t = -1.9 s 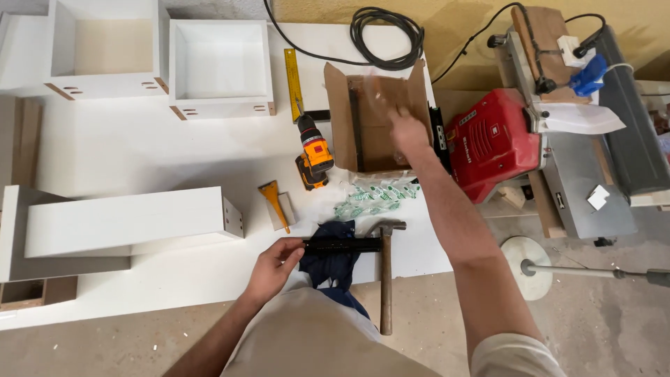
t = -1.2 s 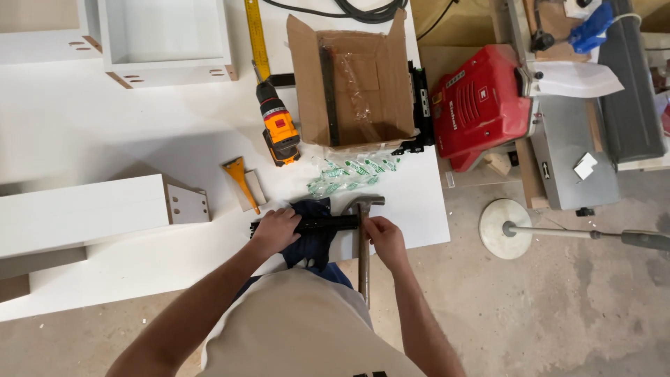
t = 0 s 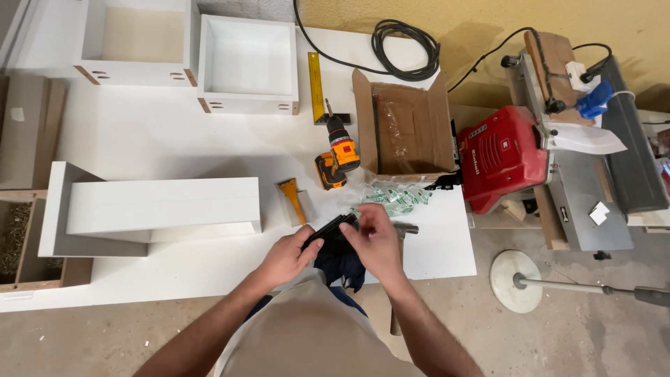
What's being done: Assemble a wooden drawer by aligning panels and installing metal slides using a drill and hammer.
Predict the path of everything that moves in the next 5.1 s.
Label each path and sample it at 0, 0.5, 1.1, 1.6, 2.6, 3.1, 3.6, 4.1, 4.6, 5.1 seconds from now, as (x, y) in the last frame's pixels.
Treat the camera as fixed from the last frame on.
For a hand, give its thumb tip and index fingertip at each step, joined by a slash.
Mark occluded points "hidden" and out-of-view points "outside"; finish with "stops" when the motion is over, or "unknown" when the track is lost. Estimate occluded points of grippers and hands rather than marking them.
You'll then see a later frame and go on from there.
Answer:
black drawer slide outer channel: (326, 232) (315, 242) (295, 250) (294, 253) (290, 256) (280, 273) (258, 273) (332, 251) (453, 199) (445, 151)
thin black perforated inner rail: hidden hidden (318, 243) (306, 256) (306, 257) (301, 201) (212, 194) (197, 198) stops
left hand: (320, 242)/(314, 245) (311, 252)/(312, 232) (286, 259)/(283, 239) (281, 260)/(279, 251) (280, 268)/(277, 245) (272, 289)/(276, 259) (253, 293)/(251, 267) (321, 282)/(326, 220) (325, 266)/(327, 254) (338, 262)/(335, 253)
right hand: (344, 226)/(358, 210) (346, 231)/(348, 221) (368, 241)/(368, 230) (334, 258)/(332, 256) (317, 262)/(301, 261) (413, 183)/(407, 172) (291, 206)/(294, 193) (337, 278)/(347, 245) (454, 201)/(461, 205) (429, 150)/(436, 154)

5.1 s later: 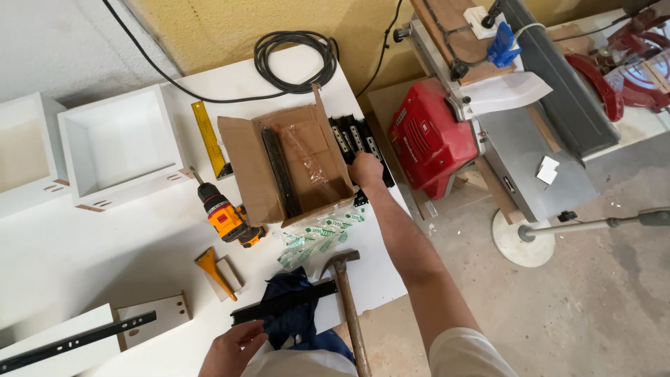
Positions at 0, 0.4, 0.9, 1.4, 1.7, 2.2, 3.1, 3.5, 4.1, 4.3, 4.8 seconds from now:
black drawer slide outer channel: (285, 302) (285, 302) (290, 300) (287, 296) (284, 307) (275, 313) (236, 311) (237, 304) (207, 343) (192, 352) (168, 371)
thin black perforated inner rail: hidden hidden hidden hidden hidden hidden hidden hidden (213, 343) (175, 372) outside
left hand: (264, 338)/(263, 324) (269, 333)/(268, 320) (276, 310)/(273, 295) (271, 312)/(270, 304) (269, 320)/(267, 303) (245, 353)/(245, 357) (233, 322)/(247, 317) (223, 325)/(229, 336) (226, 339)/(214, 320) (224, 340)/(212, 322) (168, 370)/(165, 364)
right hand: (346, 165)/(357, 165) (352, 163)/(355, 170) (365, 184)/(367, 173) (338, 298)/(341, 285) (313, 304)/(305, 288) (294, 303)/(288, 293) (257, 315)/(256, 313) (250, 309)/(245, 331) (239, 325)/(236, 334) (207, 350)/(203, 366) outside

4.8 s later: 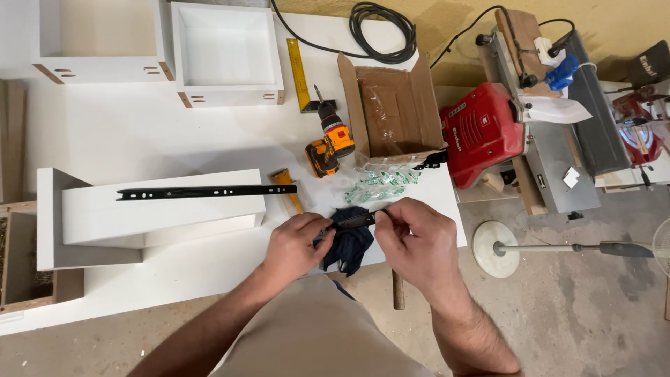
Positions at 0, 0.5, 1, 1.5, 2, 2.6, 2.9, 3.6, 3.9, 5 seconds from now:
black drawer slide outer channel: (327, 230) (321, 236) (321, 234) (327, 253) (339, 239) (388, 217) (506, 144) (444, 125) (454, 124) (446, 129)
thin black perforated inner rail: (356, 221) (349, 227) (419, 218) (391, 213) (361, 201) stops
dark blue cloth: (349, 244) (349, 244) (349, 244) (349, 244) (349, 244) (349, 244) (349, 244) (349, 244) (346, 242) (343, 264)
left hand: (331, 227)/(330, 221) (323, 232)/(323, 228) (324, 242)/(320, 220) (332, 262)/(332, 238) (343, 250)/(341, 228) (394, 227)/(396, 196) (380, 229)/(376, 210) (351, 246)/(346, 241) (342, 240)/(335, 233) (325, 252)/(316, 252)
right hand: (386, 212)/(387, 226) (376, 219)/(382, 237) (502, 200)/(496, 226) (451, 231)/(442, 234) (411, 205)/(406, 209) (400, 231)/(404, 208) (477, 178)/(479, 180) (424, 153)/(434, 150) (447, 138)/(448, 135) (356, 248)/(355, 251)

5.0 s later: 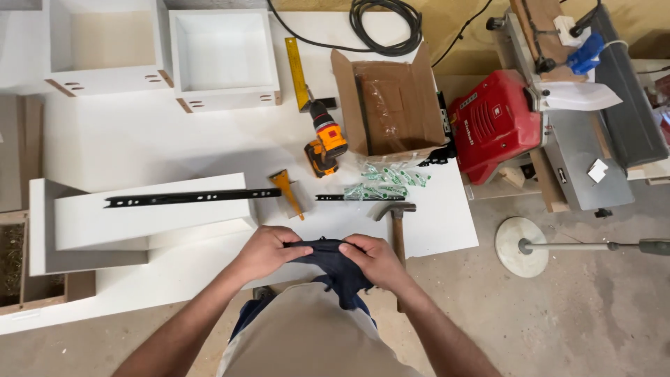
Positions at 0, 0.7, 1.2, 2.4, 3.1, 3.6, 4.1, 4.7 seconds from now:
dark blue cloth: (333, 264) (281, 283) (289, 273) (318, 271) (340, 239) (363, 239) (424, 219) (420, 225)
left hand: (309, 252)/(301, 252) (242, 263)/(277, 289) (266, 270)/(309, 270) (336, 240)/(325, 245) (350, 218)/(351, 215) (376, 228)/(371, 230) (352, 242)/(347, 240) (363, 247)/(353, 218)
right hand: (342, 248)/(341, 251) (268, 313)/(268, 289) (283, 264)/(283, 267) (334, 255)/(327, 256) (368, 229)/(366, 228) (374, 234)/(378, 224) (441, 206)/(440, 200) (358, 236)/(332, 255)

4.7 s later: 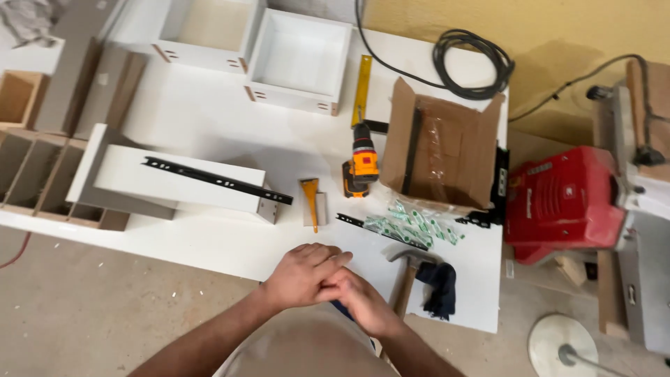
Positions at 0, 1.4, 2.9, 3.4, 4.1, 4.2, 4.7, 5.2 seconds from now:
thin black perforated inner rail: (217, 180) (221, 143) (182, 189) (185, 191) (179, 182) (179, 182) (179, 182) (188, 186)
left hand: (347, 292)/(350, 258) (49, 152)/(55, 149) (94, 165)/(84, 133) (92, 170)/(83, 131) (88, 163)/(81, 128) (90, 162)/(81, 129) (89, 162)/(82, 130) (95, 168)/(82, 132)
right hand: (344, 279)/(314, 287) (280, 66)/(275, 69) (265, 210)/(265, 207) (268, 208)/(278, 205) (261, 194)/(269, 196) (262, 194)/(270, 197) (262, 193)/(269, 197) (269, 199)/(277, 200)

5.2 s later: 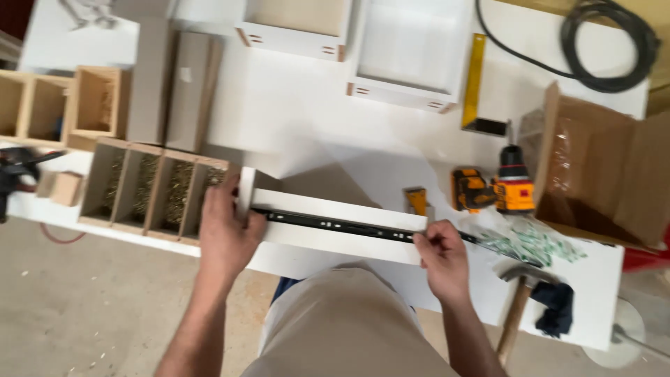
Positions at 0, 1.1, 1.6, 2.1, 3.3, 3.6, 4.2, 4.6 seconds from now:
orange and black cordless drill: (504, 188) (504, 188) (504, 188) (504, 188) (499, 188) (501, 189) (494, 318) (439, 354)
left hand: (251, 216)/(236, 177) (246, 215)/(234, 178) (248, 219)/(237, 179) (250, 215)/(235, 177) (136, 229)/(139, 244) (114, 208)/(114, 210) (118, 179)/(125, 184) (115, 181)/(120, 182)
right hand: (419, 237)/(428, 238) (419, 237)/(427, 241) (420, 238)/(426, 240) (420, 236)/(430, 242) (471, 191)/(498, 188) (485, 182)/(506, 175) (482, 299)/(476, 300) (423, 338)/(417, 335)

